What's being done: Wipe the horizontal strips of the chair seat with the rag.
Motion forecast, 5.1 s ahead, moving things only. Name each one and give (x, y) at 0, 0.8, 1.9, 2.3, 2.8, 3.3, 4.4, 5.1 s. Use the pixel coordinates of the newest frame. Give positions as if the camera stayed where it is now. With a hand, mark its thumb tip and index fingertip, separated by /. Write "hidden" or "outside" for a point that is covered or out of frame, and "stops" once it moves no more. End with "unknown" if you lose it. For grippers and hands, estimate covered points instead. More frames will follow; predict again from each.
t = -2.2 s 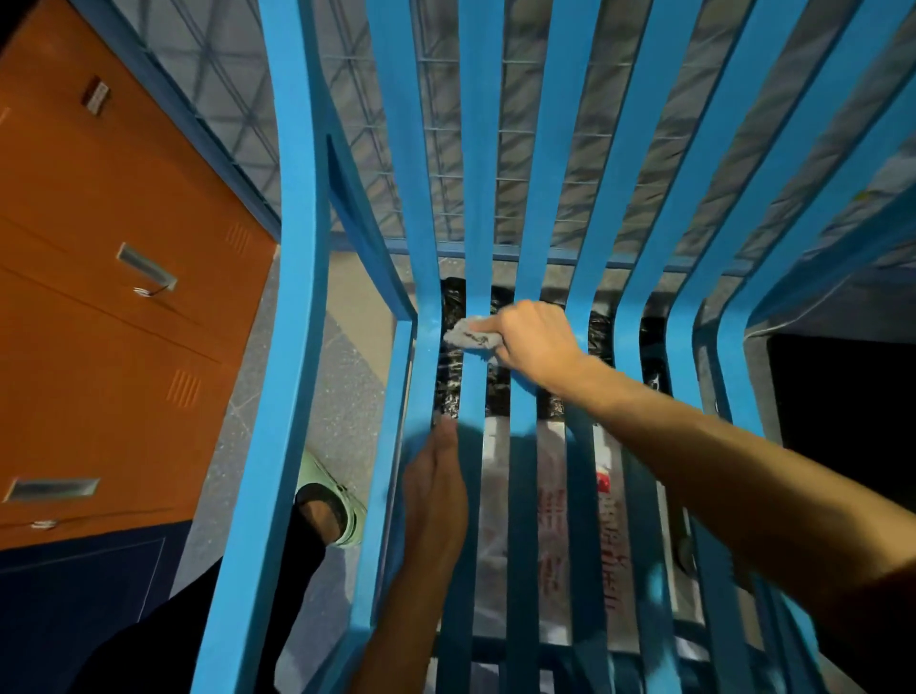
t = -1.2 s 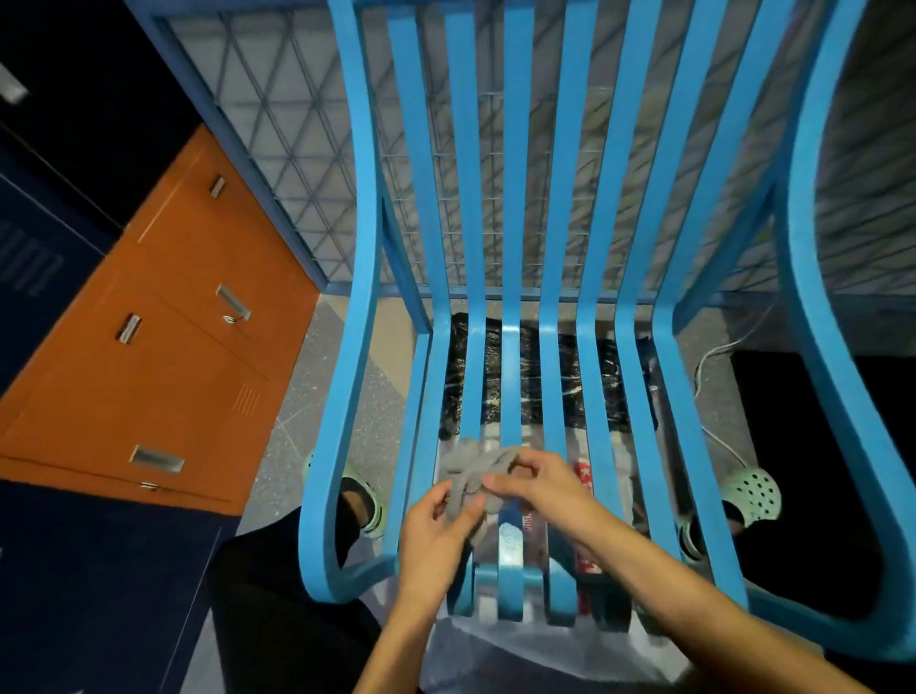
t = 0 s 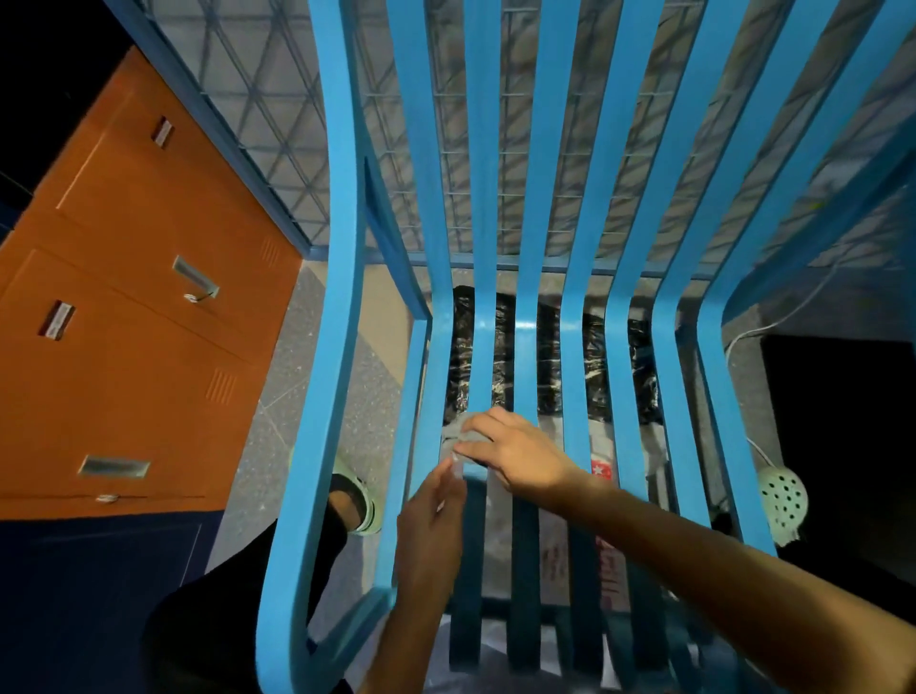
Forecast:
small gray rag: (469, 449) (474, 294) outside outside (467, 213) (478, 306) (463, 578) (447, 661)
left hand: (463, 469)/(461, 454) (470, 329)/(472, 331) (451, 162)/(476, 158) (433, 171)/(473, 162) (430, 217)/(466, 210) (453, 318)/(470, 316) (444, 585)/(472, 600) (397, 594)/(407, 564)
right hand: (486, 456)/(453, 446) (509, 313)/(478, 297) outside outside (508, 228)/(483, 217) (506, 317)/(479, 305) (493, 595)/(456, 561) (488, 678)/(450, 646)

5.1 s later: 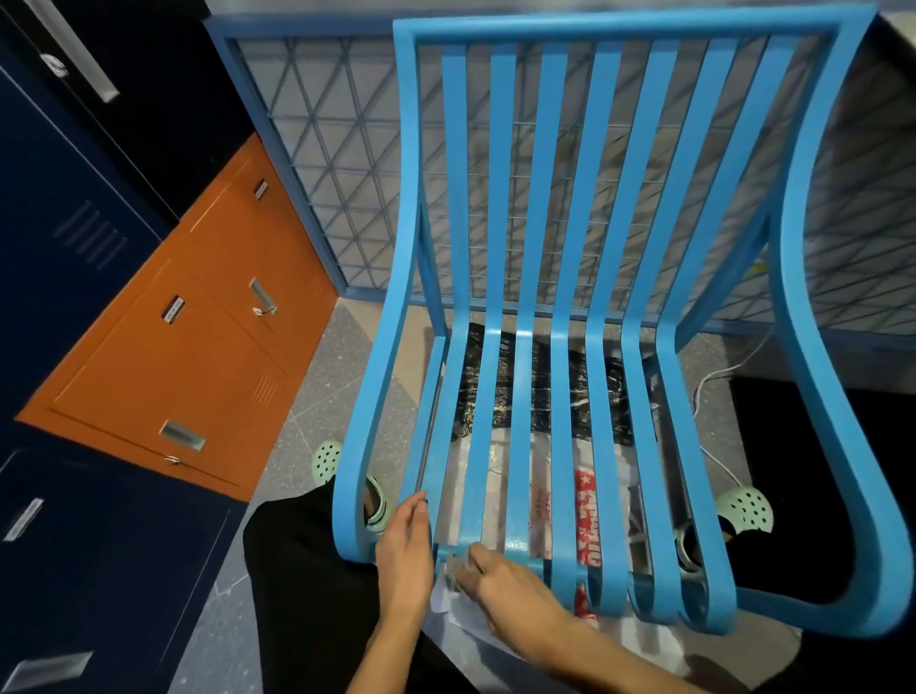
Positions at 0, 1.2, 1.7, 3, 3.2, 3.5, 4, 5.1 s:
small gray rag: (454, 572) hidden (443, 394) (435, 472) (440, 415) (435, 483) (455, 375) (445, 307)
left hand: (420, 505)/(428, 490) (399, 442)/(422, 444) (397, 441)/(422, 442) (393, 435)/(420, 439) (395, 437)/(419, 442) (405, 432)/(427, 436) (423, 383)/(447, 390) (432, 350)/(449, 352)
right hand: (486, 587)/(456, 561) (434, 506)/(417, 493) (452, 403)/(447, 402) (444, 477)/(423, 466) (447, 418)/(436, 413) (428, 505)/(426, 503) (454, 383)/(442, 378) (475, 332)/(460, 316)

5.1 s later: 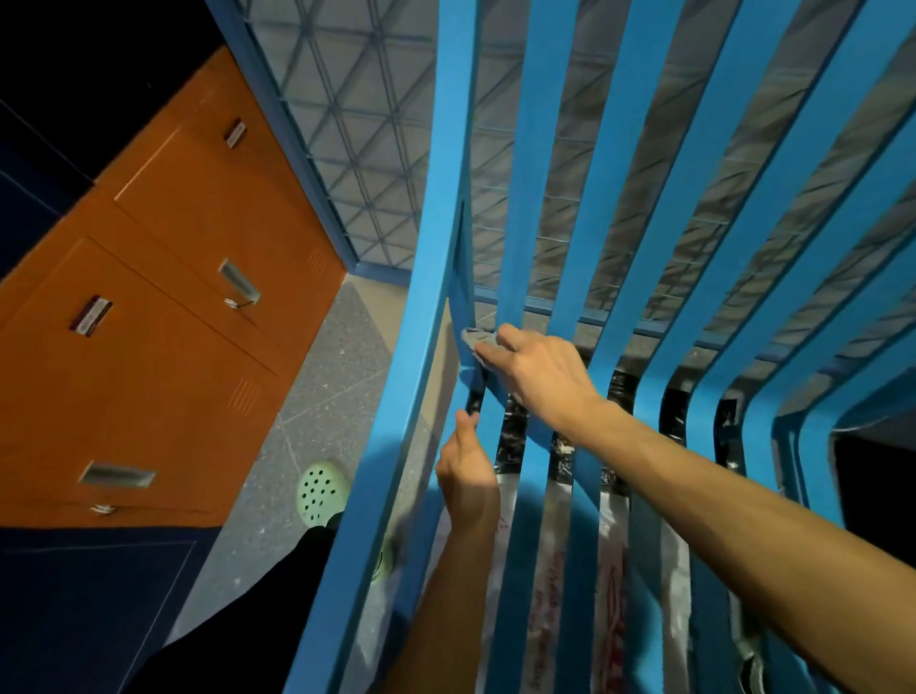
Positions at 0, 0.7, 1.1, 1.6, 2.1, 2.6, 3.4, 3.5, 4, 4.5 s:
small gray rag: (479, 343) (468, 449) (442, 573) (473, 517) (509, 452) (552, 374) outside outside (517, 228) (507, 308)
left hand: (455, 414)/(479, 411) (421, 452)/(451, 452) (413, 559)/(443, 552) (388, 661)/(425, 652) (397, 668)/(435, 644) (523, 376)/(539, 354) (475, 186)/(517, 169) (477, 199)/(511, 184) (467, 243)/(503, 242) (446, 330)/(474, 333)
right hand: (520, 386)/(500, 359) (480, 465)/(458, 442) (454, 599)/(422, 568) outside outside (568, 404)/(545, 350) outside (623, 2)/outside (551, 263)/(524, 233) (538, 337)/(515, 314)

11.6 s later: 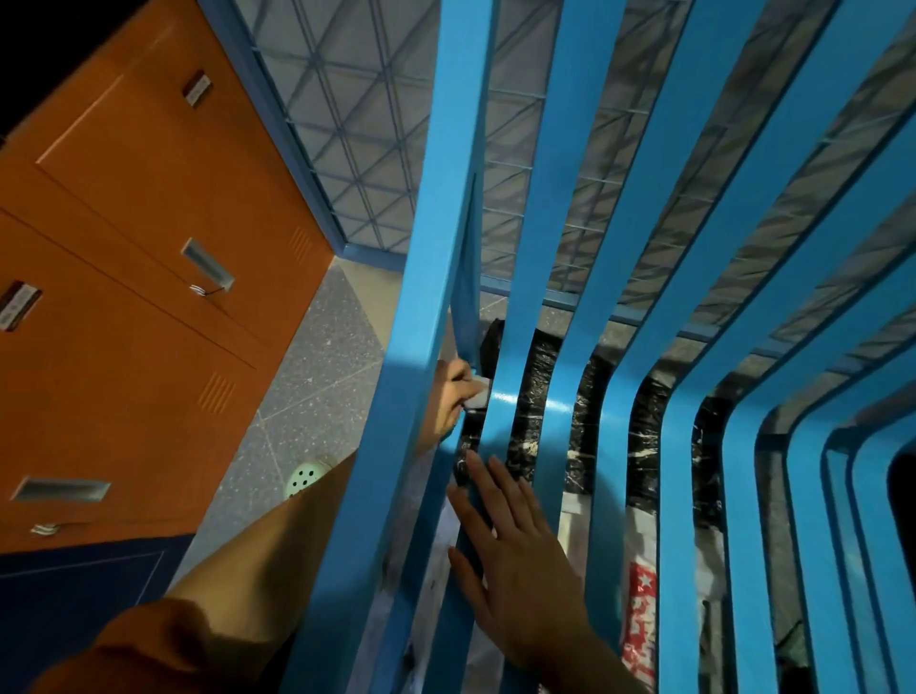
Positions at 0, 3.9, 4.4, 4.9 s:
small gray rag: (475, 392) hidden hidden (447, 507)
right hand: (452, 541)/(453, 481) (450, 543)/(451, 496) (454, 545)/(456, 497) (444, 536)/(461, 458)

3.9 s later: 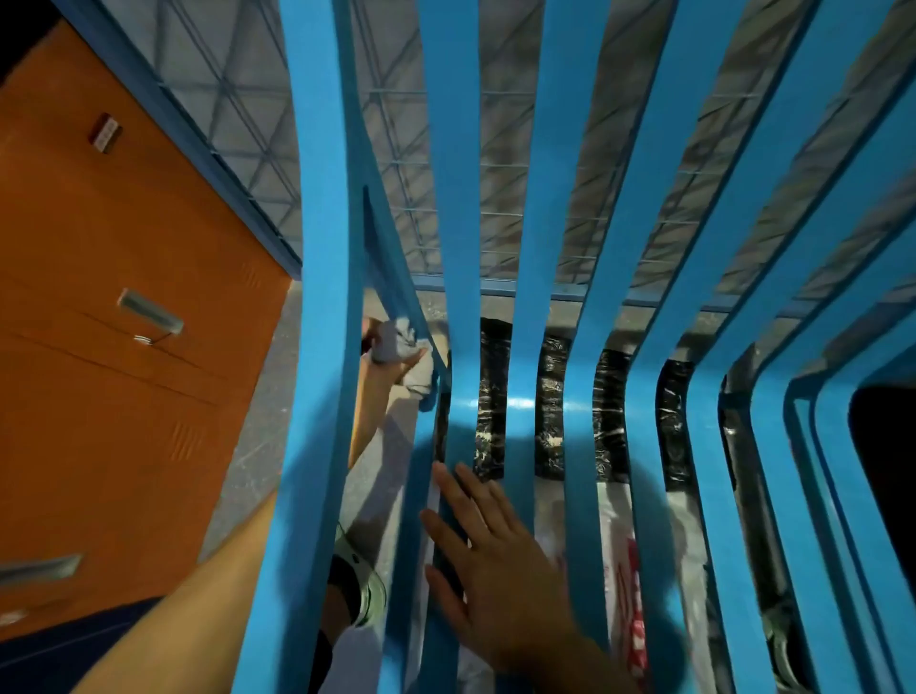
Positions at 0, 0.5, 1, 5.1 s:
small gray rag: hidden hidden (415, 526) (879, 537)
right hand: (430, 560)/(427, 510) (435, 560)/(433, 510) (412, 558)/(421, 474) (876, 549)/(879, 540)

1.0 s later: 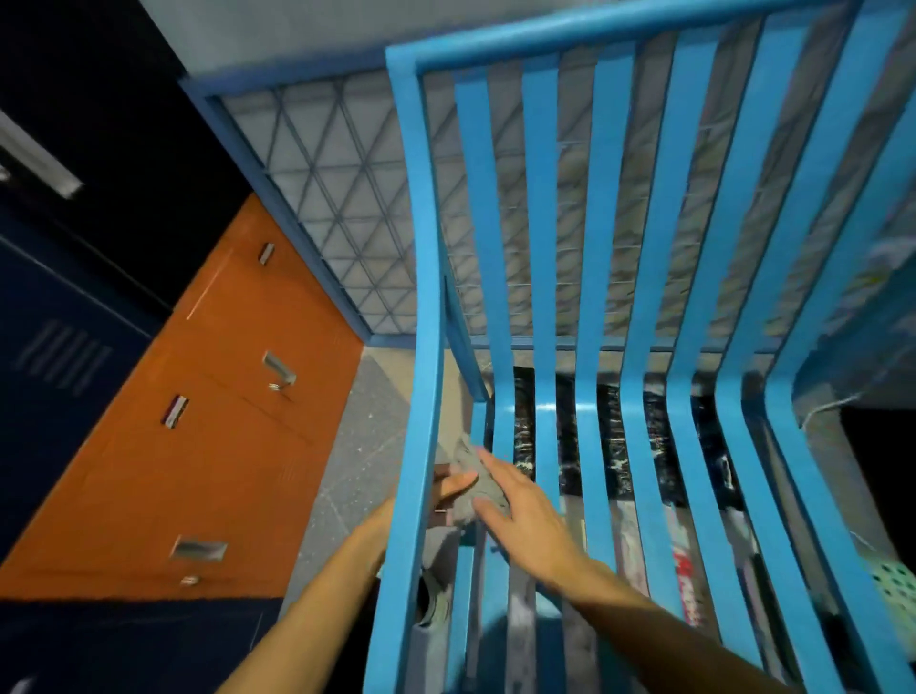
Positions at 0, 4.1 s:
small gray rag: (474, 484) (844, 507)
left hand: (475, 480)/(475, 476) (888, 609)/(854, 529)
right hand: (474, 498)/(476, 447) (842, 517)/(844, 509)

